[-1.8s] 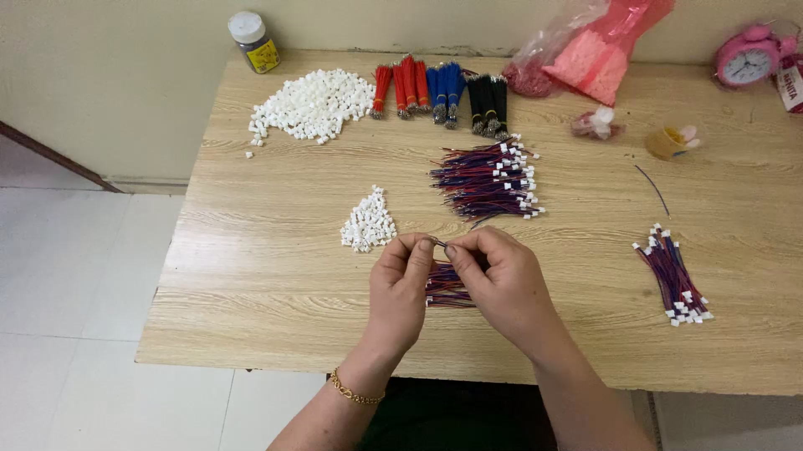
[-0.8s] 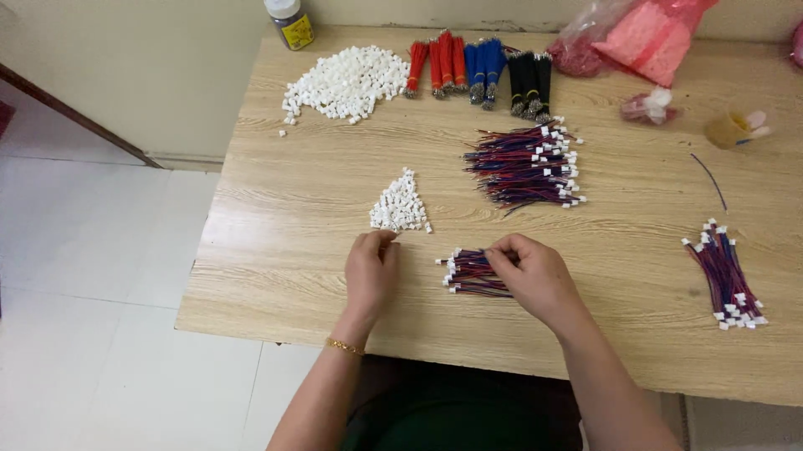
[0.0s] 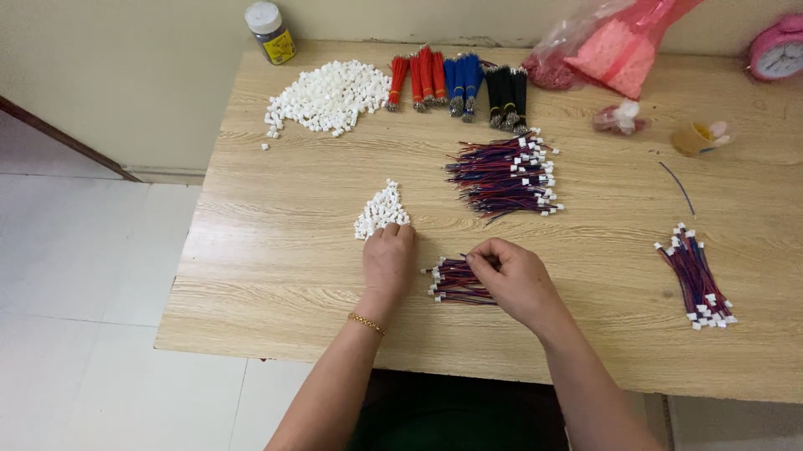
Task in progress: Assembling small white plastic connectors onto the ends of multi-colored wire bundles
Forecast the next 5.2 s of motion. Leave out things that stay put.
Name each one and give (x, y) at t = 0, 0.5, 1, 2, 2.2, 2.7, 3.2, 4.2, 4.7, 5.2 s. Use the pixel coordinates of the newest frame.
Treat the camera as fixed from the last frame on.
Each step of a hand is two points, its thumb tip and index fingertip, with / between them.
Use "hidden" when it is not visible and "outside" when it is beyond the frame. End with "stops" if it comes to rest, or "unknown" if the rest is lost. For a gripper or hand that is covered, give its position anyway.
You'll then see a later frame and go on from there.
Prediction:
small white plastic connector: hidden (428, 235) (454, 252) (461, 258) (459, 257) (465, 261) (464, 260) (451, 250) (457, 254) (458, 256)
left hand: (412, 240)/(407, 238) (425, 237)/(437, 226) (444, 254)/(452, 242) (452, 260)/(459, 245) (449, 259)/(457, 246) (456, 262)/(461, 254) (456, 261)/(462, 253) (443, 248)/(450, 241) (448, 253)/(455, 244) (447, 255)/(454, 247)
right hand: (473, 263)/(470, 262) (478, 263)/(473, 262) (478, 268)/(477, 271) (483, 264)/(486, 269) (484, 265)/(489, 270) (488, 266)/(493, 272) (484, 270)/(487, 271) (469, 263)/(463, 258) (471, 261)/(479, 263) (473, 259)/(480, 267)

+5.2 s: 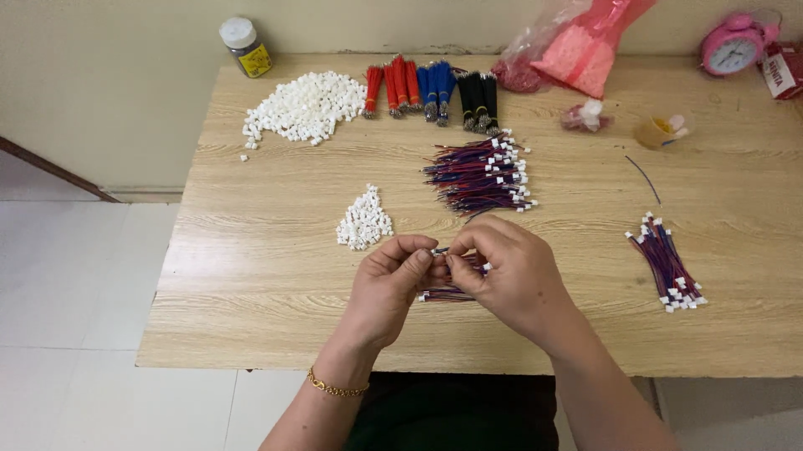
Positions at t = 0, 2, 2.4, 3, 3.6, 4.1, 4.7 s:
red, blue and black wire harness: (447, 252) (473, 241) (473, 241) (473, 241) (473, 241) (473, 241) hidden
red, blue and black wire harness: hidden hidden hidden hidden hidden (492, 155) (449, 252)
left hand: (425, 252)/(432, 243) (609, 400)/(525, 402) (718, 399)/(635, 412) (532, 355)/(539, 402) (436, 269)/(443, 261) (423, 252)/(428, 233) (444, 250)/(452, 251)
right hand: (448, 252)/(455, 259) (631, 283)/(570, 250) (502, 289)/(460, 313) unknown

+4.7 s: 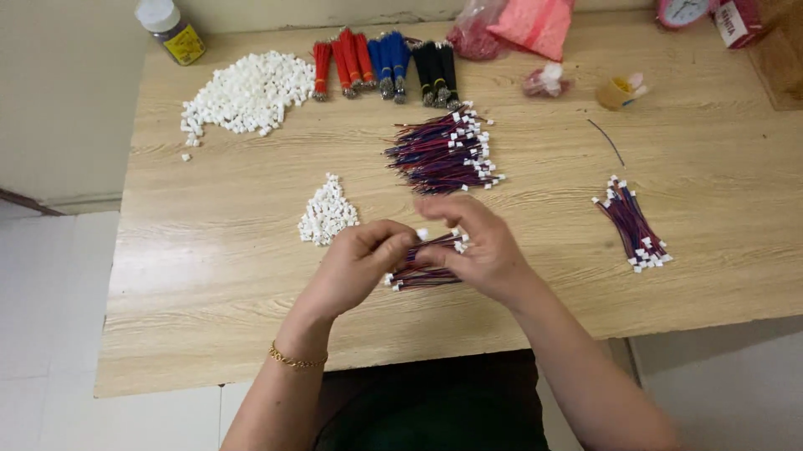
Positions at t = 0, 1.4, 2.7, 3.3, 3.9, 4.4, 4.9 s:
small bunch of finished wire harnesses: (428, 261) (609, 198) (550, 182) stops
bunch of finished wire harnesses: (631, 224) (631, 194) (576, 174) stops
single blue wire: (609, 140) (609, 140) (633, 129) (630, 139) stops
red, blue and black wire harness: (414, 239) (405, 253) (419, 256) (433, 231) (436, 235) (410, 255) (410, 243)
left hand: (408, 237)/(417, 237) (402, 258)/(409, 259) (415, 262)/(424, 264) (426, 236)/(433, 234) (398, 254)/(403, 255) (403, 260)/(407, 260) (398, 248)/(403, 246)
right hand: (414, 254)/(419, 216) (594, 207)/(635, 188) (643, 151)/(649, 158) (454, 227)/(450, 211) (476, 215)/(472, 220) (419, 252)/(416, 245) (421, 248)/(422, 257)

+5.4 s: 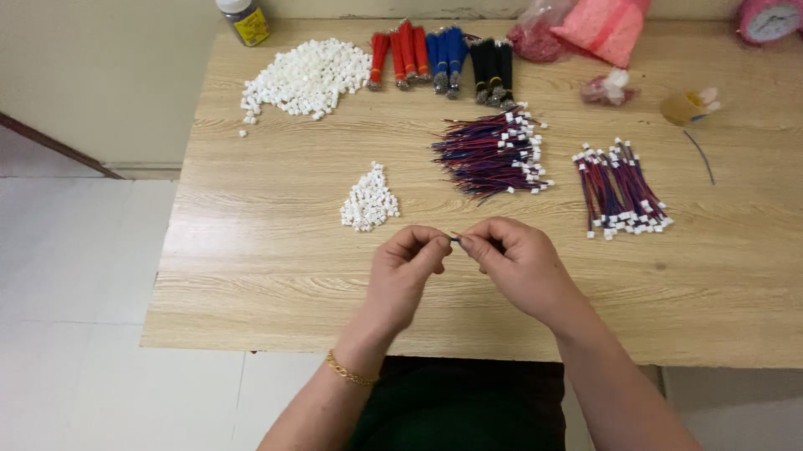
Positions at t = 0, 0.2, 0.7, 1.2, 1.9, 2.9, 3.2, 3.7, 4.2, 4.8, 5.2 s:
red, blue and black wire harness: (454, 238) (451, 253) (450, 258) (456, 248) (450, 253) (453, 253) (454, 249) (456, 246) (452, 251) (445, 252) (450, 244)
left hand: (446, 242)/(446, 242) (445, 260)/(445, 260) (398, 226)/(399, 215) (409, 216)/(409, 214) (430, 240)/(437, 234) (435, 246)/(439, 238) (435, 246)/(441, 239) (437, 247)/(442, 239) (440, 248)/(445, 241) (427, 242)/(437, 236) (429, 242)/(438, 236)
right hand: (466, 242)/(461, 242) (462, 254)/(458, 243) (456, 262)/(455, 262) (463, 252)/(461, 253) (456, 253)/(458, 260) (462, 252)/(467, 261) (465, 248)/(466, 258) (465, 248)/(467, 258) (458, 252)/(461, 257) (451, 257)/(449, 251) (455, 250)/(460, 256)

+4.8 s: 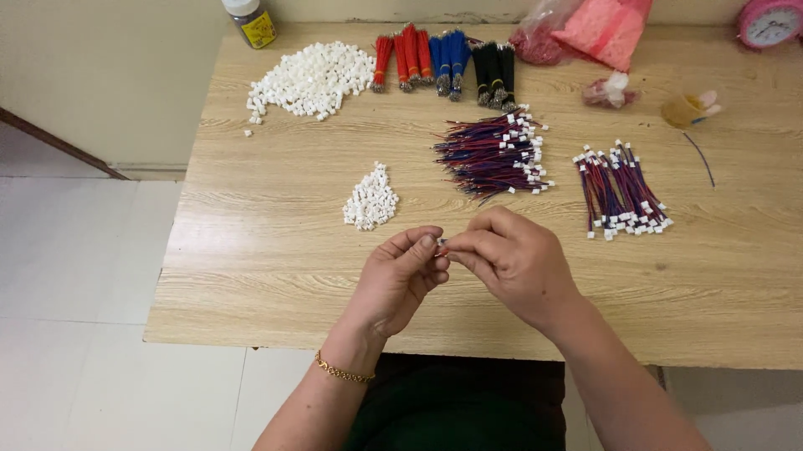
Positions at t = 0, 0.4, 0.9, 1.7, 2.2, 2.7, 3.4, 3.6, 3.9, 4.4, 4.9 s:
red, blue and black wire harness: (447, 248) (452, 241) (453, 245) (450, 249) (452, 255) (462, 257) (454, 260) stops
small white plastic connector: (440, 242) (440, 242) (442, 246) (445, 252) (435, 256) (426, 259) stops
red, blue and black wire harness: hidden hidden hidden hidden hidden hidden (473, 241) (471, 241) (478, 236) (452, 251) (448, 243)
left hand: (429, 239)/(439, 233) (430, 239)/(440, 233) (433, 244)/(441, 238) (437, 248)/(443, 243) (428, 256)/(431, 251) (423, 257)/(423, 251) (465, 239)/(469, 237) (449, 245)/(451, 245) (425, 245)/(427, 248) (448, 255)/(451, 256) (437, 242)/(441, 243)
right hand: (453, 252)/(450, 247) (457, 246)/(461, 251) (461, 244)/(468, 253) (454, 247)/(465, 254) (472, 238)/(473, 234) (501, 197)/(507, 185) (483, 240)/(481, 237) (495, 238)/(492, 238) (526, 232)/(526, 221) (457, 249)/(454, 248) (460, 242)/(459, 249)

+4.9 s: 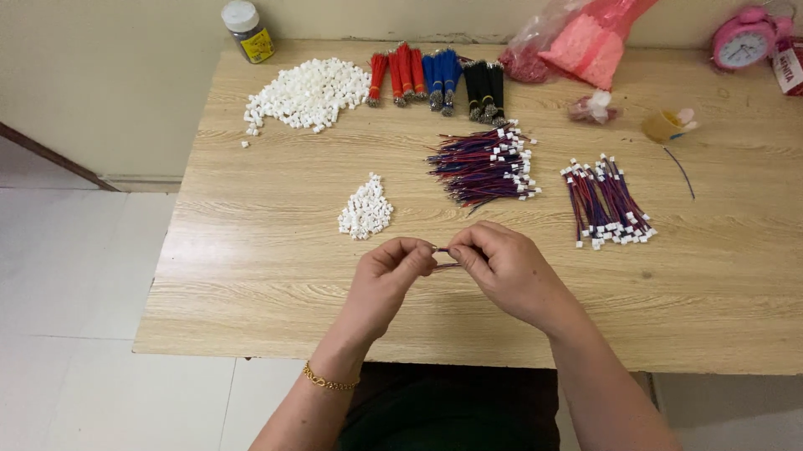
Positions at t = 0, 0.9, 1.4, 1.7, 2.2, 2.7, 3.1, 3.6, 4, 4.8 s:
red, blue and black wire harness: (442, 249) (442, 259) (456, 248) (453, 244) (454, 238) (455, 251) (456, 251) (461, 248) (456, 242) (451, 223)
small white plastic connector: hidden hidden hidden hidden (432, 231) (443, 247) (444, 248) (453, 246) (450, 243) (442, 222)
left hand: (430, 248)/(434, 249) (408, 251)/(412, 244) (391, 209)/(389, 209) (392, 207)/(386, 210) (428, 231)/(429, 223) (432, 243)/(439, 236) (433, 243)/(440, 237) (442, 246)/(447, 238) (445, 244)/(449, 238) (430, 218)/(436, 214)
right hand: (454, 247)/(452, 255) (447, 261)/(445, 263) (460, 251)/(458, 255) (456, 246)/(456, 252) (460, 242)/(461, 247) (461, 255)/(463, 263) (463, 252)/(466, 263) (469, 249)/(473, 263) (463, 247)/(470, 257) (471, 231)/(455, 225)

